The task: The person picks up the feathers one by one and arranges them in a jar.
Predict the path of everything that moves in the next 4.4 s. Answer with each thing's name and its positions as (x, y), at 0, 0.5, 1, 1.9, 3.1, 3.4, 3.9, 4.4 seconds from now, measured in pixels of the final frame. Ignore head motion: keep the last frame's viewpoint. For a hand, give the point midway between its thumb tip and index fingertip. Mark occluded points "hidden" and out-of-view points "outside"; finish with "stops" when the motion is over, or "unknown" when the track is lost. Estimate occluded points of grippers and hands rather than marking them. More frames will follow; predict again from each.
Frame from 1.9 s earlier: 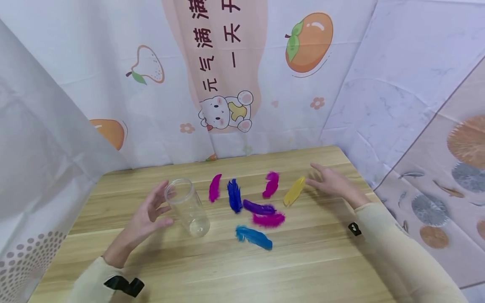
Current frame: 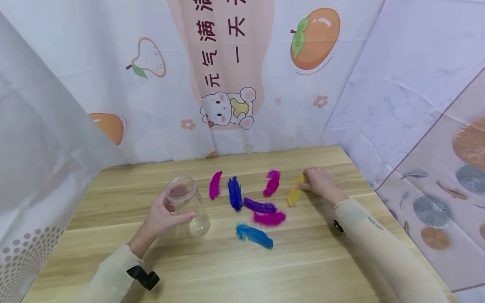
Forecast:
yellow feather: (296, 191) (296, 190) (300, 191) (295, 191) (276, 189) (272, 189) (264, 190) (254, 188)
right hand: (300, 184) (299, 180) (297, 178) (289, 179) (269, 176) (263, 174) (255, 175) (243, 173)

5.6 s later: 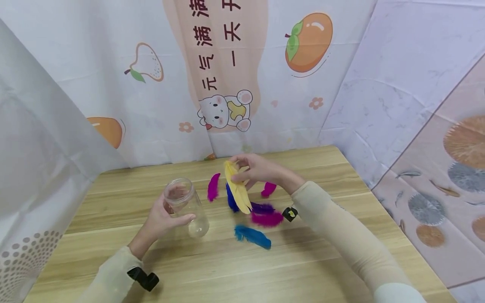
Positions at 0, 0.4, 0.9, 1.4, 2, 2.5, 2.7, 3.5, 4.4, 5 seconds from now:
yellow feather: (237, 188) (223, 186) (216, 185) (214, 187) (198, 184) (184, 172) (183, 169) (177, 166) (177, 177) (178, 182)
right hand: (226, 173) (212, 172) (203, 171) (200, 174) (184, 167) (175, 154) (175, 150) (170, 149) (167, 162) (166, 169)

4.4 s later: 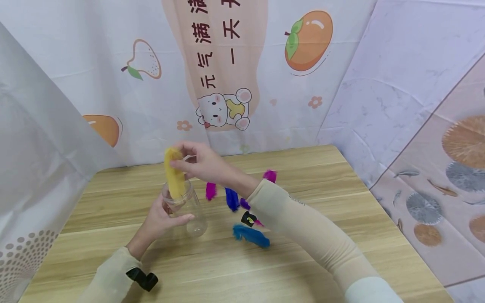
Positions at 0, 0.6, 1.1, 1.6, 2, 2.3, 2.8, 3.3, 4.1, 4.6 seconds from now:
yellow feather: (175, 177) (176, 181) (177, 183) (177, 185) (176, 184) (176, 185) (187, 216) stops
right hand: (165, 162) (164, 168) (164, 170) (164, 172) (164, 173) (164, 173) (167, 169) (170, 169) (199, 167) (232, 184)

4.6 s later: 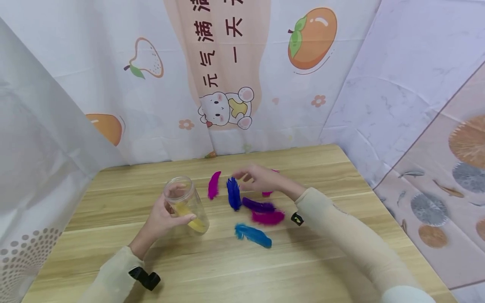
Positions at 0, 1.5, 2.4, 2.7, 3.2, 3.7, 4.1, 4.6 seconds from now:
purple feather: (258, 206) (259, 204) (258, 206) (258, 204) (249, 205) (248, 198) (246, 195) (245, 197)
right hand: (234, 183) (273, 213) (272, 213) (271, 211) (261, 201) (263, 195) (258, 195) (256, 193)

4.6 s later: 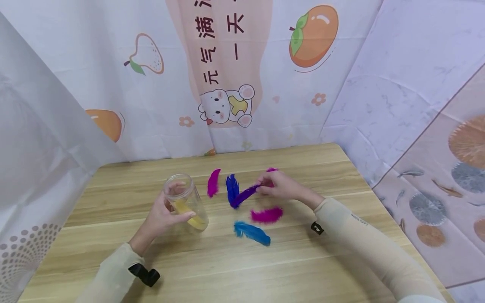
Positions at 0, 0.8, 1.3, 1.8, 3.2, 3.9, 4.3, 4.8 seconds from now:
purple feather: (246, 194) (246, 193) (244, 194) (242, 193) (223, 174) (209, 168) (194, 168) (182, 165)
right hand: (256, 191) (252, 186) (251, 188) (247, 185) (215, 165) (198, 153) (190, 157) (175, 153)

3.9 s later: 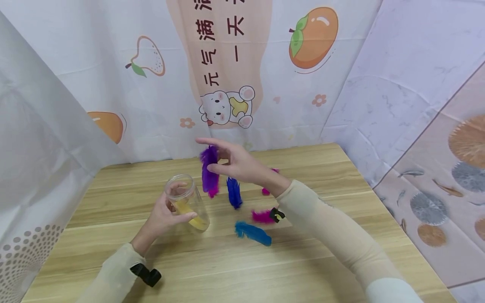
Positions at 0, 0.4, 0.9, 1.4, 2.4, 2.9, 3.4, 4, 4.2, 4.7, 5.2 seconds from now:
purple feather: (210, 169) (196, 169) (184, 166) (177, 174) (177, 176) (199, 213) stops
right hand: (199, 154) (191, 158) (177, 154) (166, 164) (165, 170) (164, 172) (166, 172) (197, 170) (209, 177) (239, 194) (260, 206)

